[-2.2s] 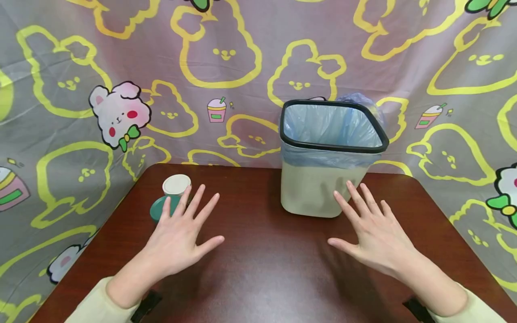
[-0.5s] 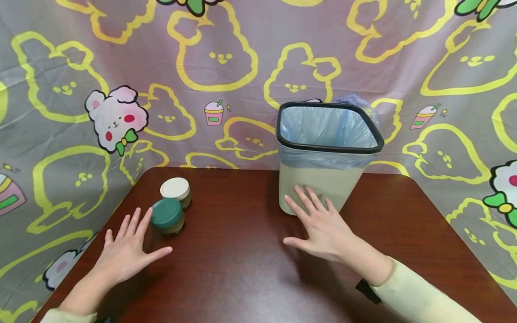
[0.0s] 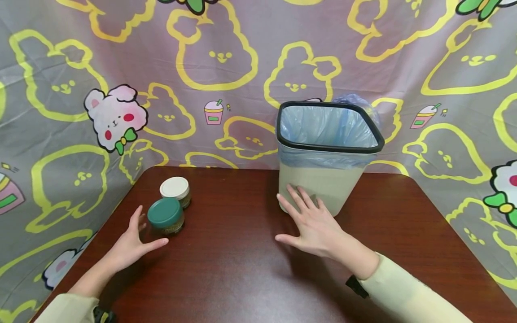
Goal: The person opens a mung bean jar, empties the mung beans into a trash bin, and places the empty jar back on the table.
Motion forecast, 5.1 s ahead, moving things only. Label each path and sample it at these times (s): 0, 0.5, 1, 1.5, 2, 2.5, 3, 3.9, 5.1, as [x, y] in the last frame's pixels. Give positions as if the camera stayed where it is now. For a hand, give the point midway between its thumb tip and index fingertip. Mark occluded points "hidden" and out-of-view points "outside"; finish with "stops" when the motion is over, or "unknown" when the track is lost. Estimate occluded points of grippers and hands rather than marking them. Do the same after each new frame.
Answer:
clear mung bean jar: [170, 224] [170, 224] [170, 224] [170, 223] [170, 222] [173, 225] [191, 217] [221, 209] [242, 212]
green jar lid: [164, 212] [164, 212] [164, 211] [165, 211] [165, 212] [168, 213] [185, 205] [218, 195] [250, 198]
left hand: [152, 223] [155, 222] [161, 218] [164, 213] [165, 215] [169, 215] [185, 206] [218, 197] [246, 207]

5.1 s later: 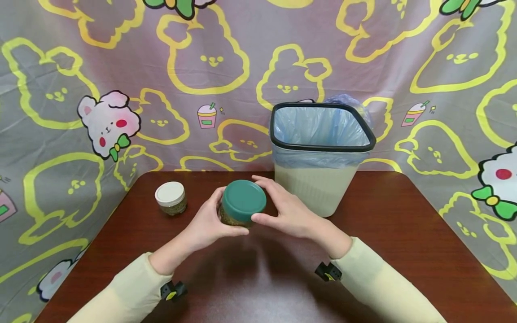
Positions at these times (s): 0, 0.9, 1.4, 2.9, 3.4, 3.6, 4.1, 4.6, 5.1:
clear mung bean jar: [237, 214] [243, 212] [245, 215] [244, 216] [245, 216] [246, 218] [246, 222] [246, 220] [246, 225]
green jar lid: [244, 199] [253, 198] [255, 201] [256, 203] [258, 202] [259, 204] [258, 208] [258, 206] [260, 212]
left hand: [242, 209] [249, 209] [251, 212] [251, 214] [253, 213] [253, 216] [253, 219] [253, 218] [253, 222]
right hand: [250, 200] [250, 198] [253, 202] [254, 204] [252, 203] [253, 205] [254, 209] [252, 207] [253, 212]

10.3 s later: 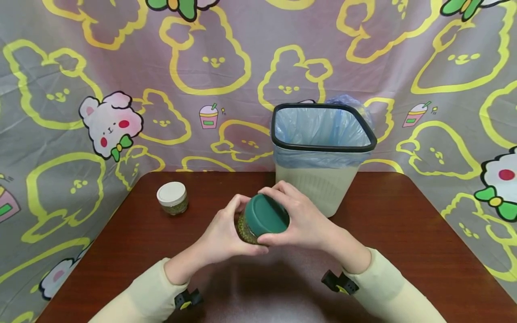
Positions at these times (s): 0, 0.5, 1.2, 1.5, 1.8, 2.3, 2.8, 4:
green jar lid: [267, 214] [267, 225] [269, 215] [269, 216] [269, 216] [269, 215] [270, 220] [272, 220]

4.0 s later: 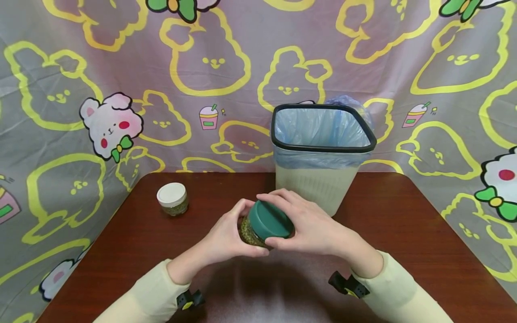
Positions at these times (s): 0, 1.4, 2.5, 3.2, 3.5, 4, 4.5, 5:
clear mung bean jar: [254, 230] [252, 233] [257, 225] [255, 213] [257, 210] [257, 207] stops
green jar lid: [271, 221] [271, 225] [285, 213] [341, 225] [358, 230] [367, 229] [365, 230] [364, 233]
left hand: [263, 229] [263, 233] [262, 226] [258, 218] [259, 213] [258, 211] stops
right hand: [260, 220] [259, 224] [278, 216] [332, 226] [352, 232] [363, 230] [361, 232] [360, 235]

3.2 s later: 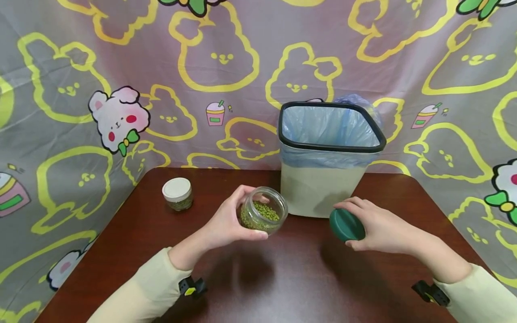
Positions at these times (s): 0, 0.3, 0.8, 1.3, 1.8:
green jar lid: [347, 225] [364, 231] [373, 230] [371, 231] [369, 234]
right hand: [339, 226] [358, 233] [369, 231] [367, 233] [365, 235]

